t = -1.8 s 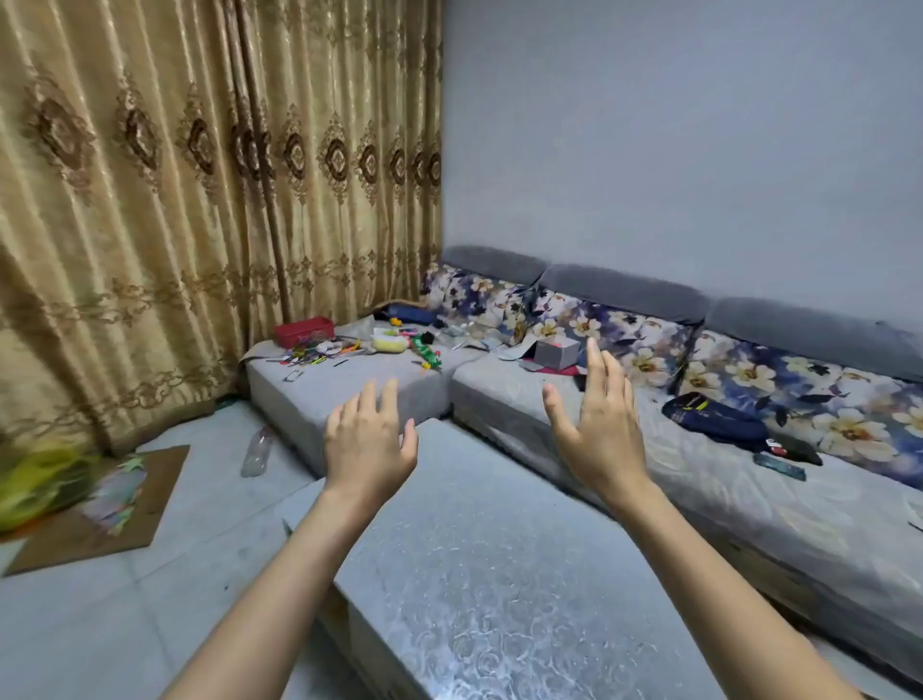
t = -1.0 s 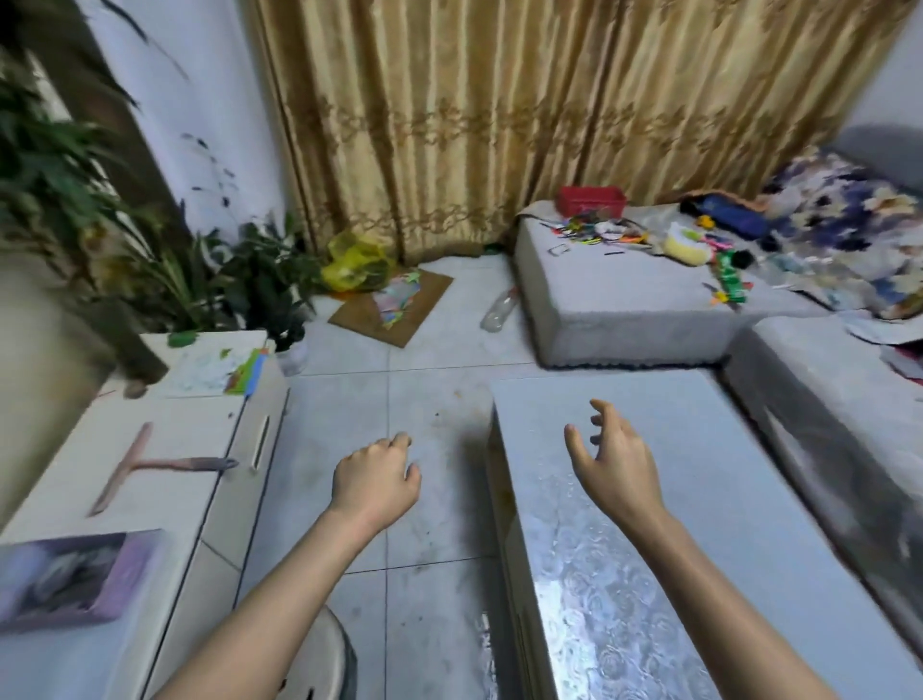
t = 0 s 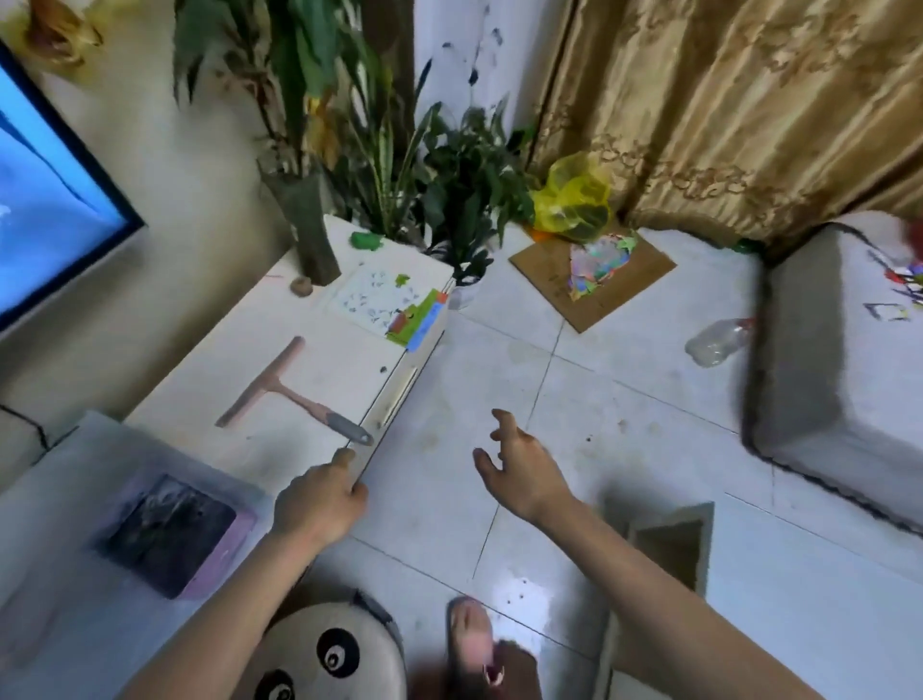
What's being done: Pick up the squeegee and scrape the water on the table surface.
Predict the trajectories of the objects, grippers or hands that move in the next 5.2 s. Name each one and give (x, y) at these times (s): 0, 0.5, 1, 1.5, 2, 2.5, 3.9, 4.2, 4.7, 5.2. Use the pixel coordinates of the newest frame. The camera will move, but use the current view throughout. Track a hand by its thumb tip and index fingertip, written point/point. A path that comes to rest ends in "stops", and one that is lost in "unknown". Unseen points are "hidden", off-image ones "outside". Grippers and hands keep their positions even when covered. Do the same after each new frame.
pink squeegee with grey grip: (290, 394) (290, 394) (292, 397) (350, 389) (580, 494) (778, 585) (872, 681) (839, 579) (889, 622) (895, 623)
left hand: (357, 474)/(350, 447) (330, 478)/(314, 455) (326, 493)/(312, 476) (345, 440)/(352, 432) (585, 503)/(592, 511) (761, 587)/(766, 588) (709, 525)/(727, 514) (708, 508)/(720, 506) stops
right hand: (475, 446)/(494, 408) (349, 441)/(359, 416) (342, 435)/(342, 414) (394, 440)/(403, 430) (620, 582)/(637, 593) (793, 653)/(792, 628) outside/(881, 685) (871, 621)/(852, 572) (913, 666)/(899, 603) outside/(894, 622)

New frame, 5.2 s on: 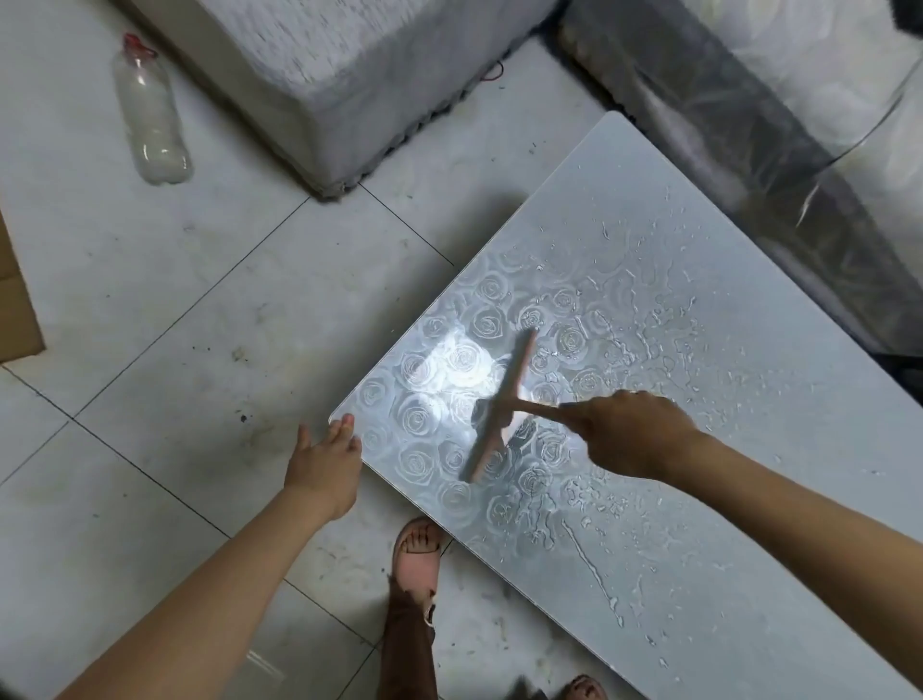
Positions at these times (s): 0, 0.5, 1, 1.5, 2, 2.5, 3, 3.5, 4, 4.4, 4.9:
pink squeegee with grey grip: (537, 410) (500, 415) (454, 449) (584, 487) (562, 503) (467, 474) (518, 460) (556, 429) (433, 453) (580, 445) (621, 398)
left hand: (335, 466)/(355, 426) (336, 465)/(353, 427) (333, 465)/(352, 427) (335, 466)/(355, 430) (330, 468)/(355, 429) (331, 466)/(353, 430) (334, 468)/(355, 428) (328, 468)/(356, 429) (326, 451)/(344, 413) (383, 442)/(377, 391) (426, 412)/(422, 368)
right hand: (579, 414)/(535, 393) (551, 431)/(492, 398) (503, 466)/(447, 425) (637, 509)/(579, 458) (614, 532)/(558, 483) (519, 487)/(458, 442) (579, 487)/(519, 438) (614, 457)/(596, 433) (509, 474)/(464, 442) (634, 475)/(609, 439) (682, 434)/(653, 401)

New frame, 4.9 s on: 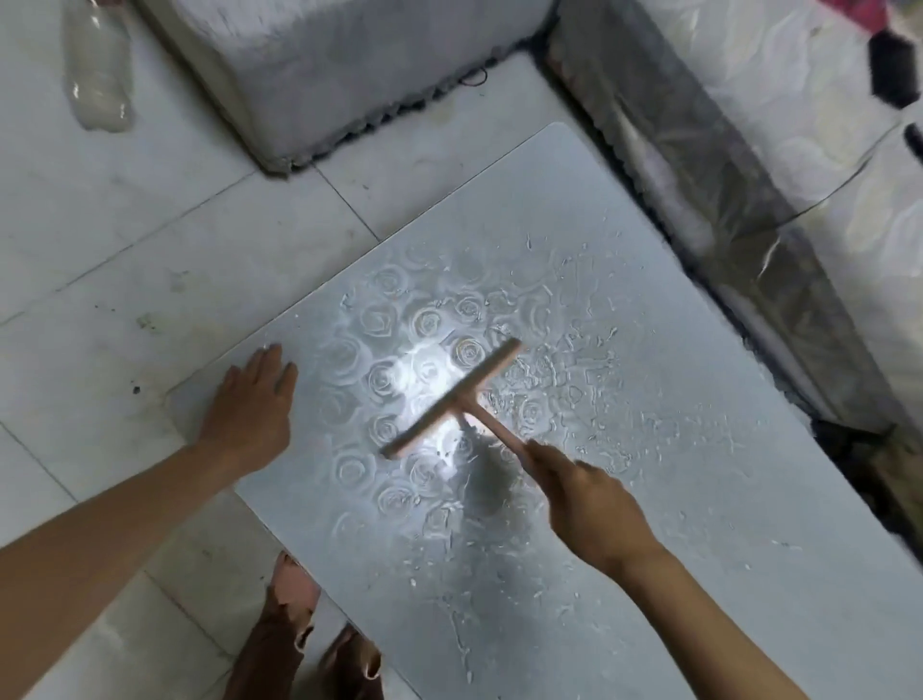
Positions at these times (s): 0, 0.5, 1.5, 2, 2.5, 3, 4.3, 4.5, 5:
pink squeegee with grey grip: (487, 420) (310, 358) (312, 427) (286, 433) (240, 428) (455, 521) (421, 522) (438, 525) (594, 589)
left hand: (278, 404)/(288, 356) (238, 395)/(237, 362) (172, 409)/(186, 369) (224, 433)/(233, 408) (209, 421)/(221, 380) (420, 500)/(440, 473) (385, 492)/(388, 467) (399, 504)/(400, 478) (548, 557)/(553, 536)
right hand: (543, 470)/(521, 428) (375, 382)/(341, 351) (359, 451)/(322, 403) (336, 492)/(302, 437) (288, 481)/(265, 429) (508, 586)/(487, 541) (485, 574)/(459, 530) (500, 586)/(474, 541) (664, 657)/(633, 612)

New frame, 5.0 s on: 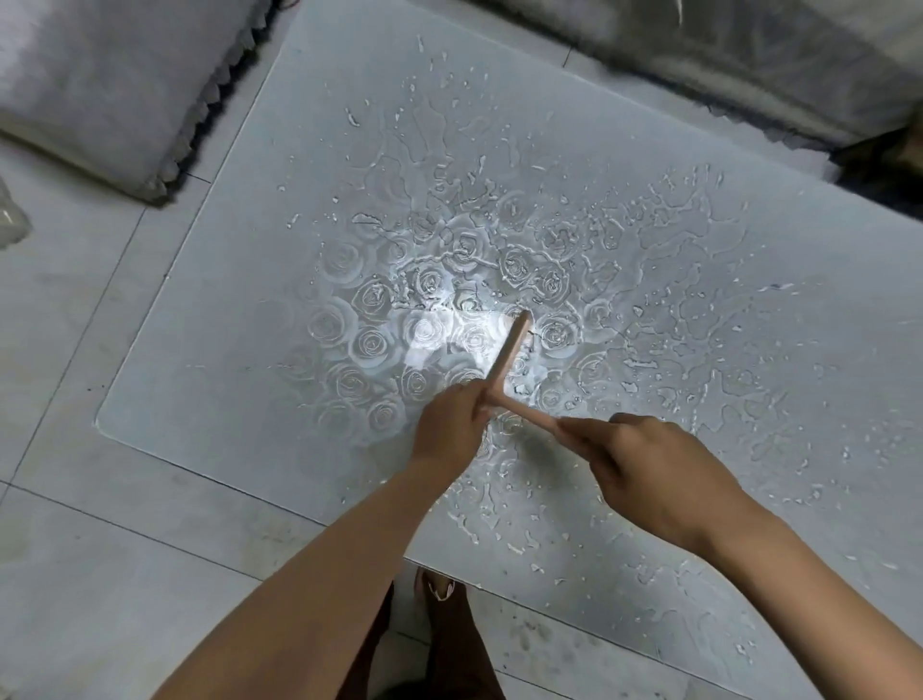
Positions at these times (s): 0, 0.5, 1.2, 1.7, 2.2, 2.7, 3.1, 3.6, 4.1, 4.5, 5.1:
pink squeegee with grey grip: (521, 410) (355, 323) (268, 259) (115, 241) (75, 275) (193, 251) (225, 233) (176, 161) (337, 235) (442, 236) (459, 281)
left hand: (486, 405)/(489, 385) (330, 327)/(332, 305) (153, 306)/(157, 280) (119, 339)/(170, 326) (128, 356)/(156, 311) (135, 326)/(171, 281) (168, 299)/(187, 249) (165, 258)/(190, 233) (177, 248)/(196, 207) (218, 262)/(251, 223) (271, 299)/(299, 256)
right hand: (578, 435)/(542, 408) (392, 328)/(383, 323) (326, 280)/(261, 230) (175, 256)/(134, 223) (125, 286)/(103, 257) (240, 268)/(184, 217) (280, 258)/(240, 221) (239, 164)/(170, 132) (392, 247)/(355, 217) (490, 238)/(456, 210) (519, 303)/(475, 265)

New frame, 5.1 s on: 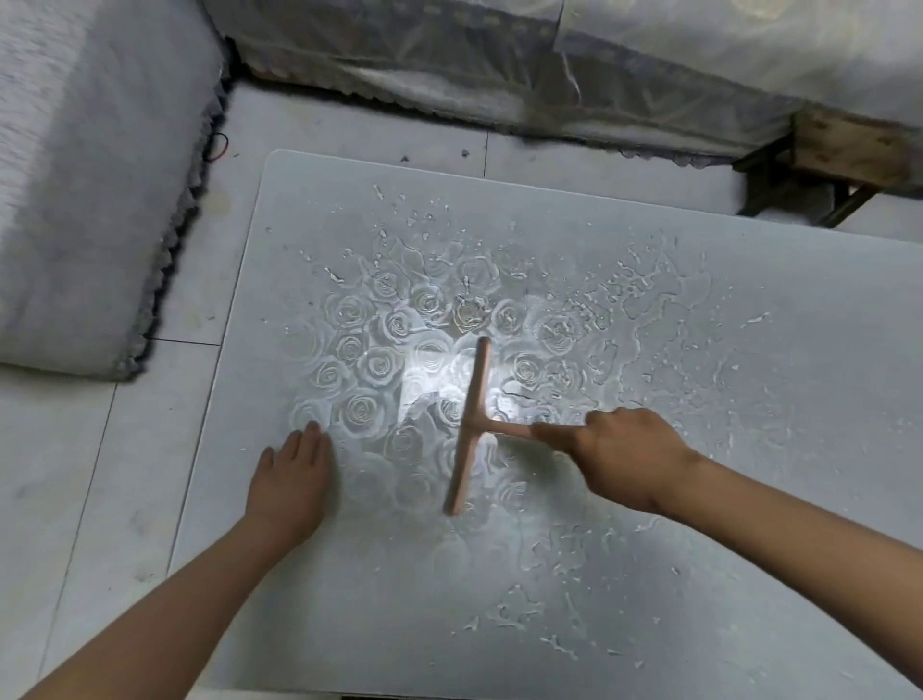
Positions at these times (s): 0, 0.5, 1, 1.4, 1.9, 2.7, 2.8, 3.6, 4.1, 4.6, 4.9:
pink squeegee with grey grip: (505, 429) (524, 433) (284, 407) (285, 369) (197, 346) (332, 294) (357, 284) (269, 209) (351, 195) (423, 205) (260, 164)
left hand: (308, 481)/(322, 425) (327, 495)/(323, 429) (214, 467)/(204, 426) (180, 422)/(194, 395) (209, 377)/(231, 370) (218, 319)/(232, 336) (221, 310)/(233, 326) (228, 280)/(248, 299) (229, 282)/(246, 300) (228, 277)/(253, 312) (231, 276)/(249, 308)
right hand: (569, 437)/(514, 409) (563, 454)/(541, 418) (336, 396)/(304, 380) (338, 369)/(308, 344) (264, 341)/(218, 322) (384, 288)/(360, 282) (393, 272)/(374, 270) (308, 192)/(280, 176) (396, 187)/(384, 186) (453, 208)/(445, 199) (299, 159)/(281, 148)

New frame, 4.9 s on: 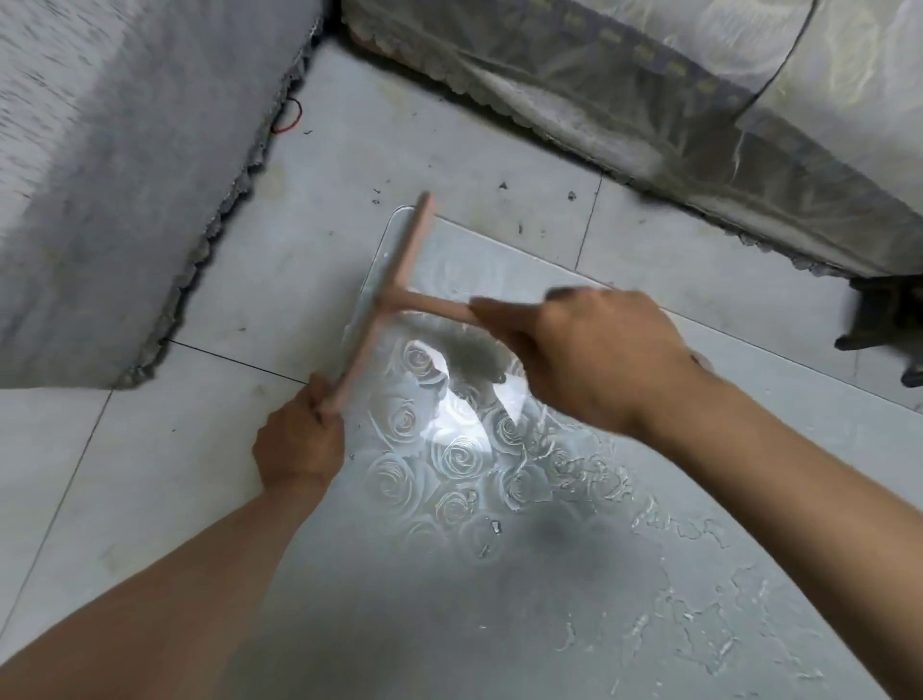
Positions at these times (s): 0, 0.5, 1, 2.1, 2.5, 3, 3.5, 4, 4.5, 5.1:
pink squeegee with grey grip: (431, 305) (463, 298) (401, 286) (519, 369) (682, 512) (660, 499) (565, 424) (554, 407) (667, 460) (622, 432)
left hand: (316, 378)/(319, 401) (303, 382)/(316, 396) (298, 396)/(314, 400) (294, 388)/(311, 412) (325, 412)/(319, 374) (410, 494)/(430, 430) (459, 403)/(453, 367) (496, 371)/(506, 343) (598, 418)/(606, 384) (565, 395)/(558, 381)
right hand: (498, 321)/(464, 281) (526, 303)/(478, 274) (472, 292)/(431, 271) (580, 391)/(552, 348) (741, 542)/(705, 502) (720, 543)/(679, 496) (640, 502)/(630, 471) (611, 477)/(590, 439) (740, 557)/(717, 505) (698, 518)/(679, 491)

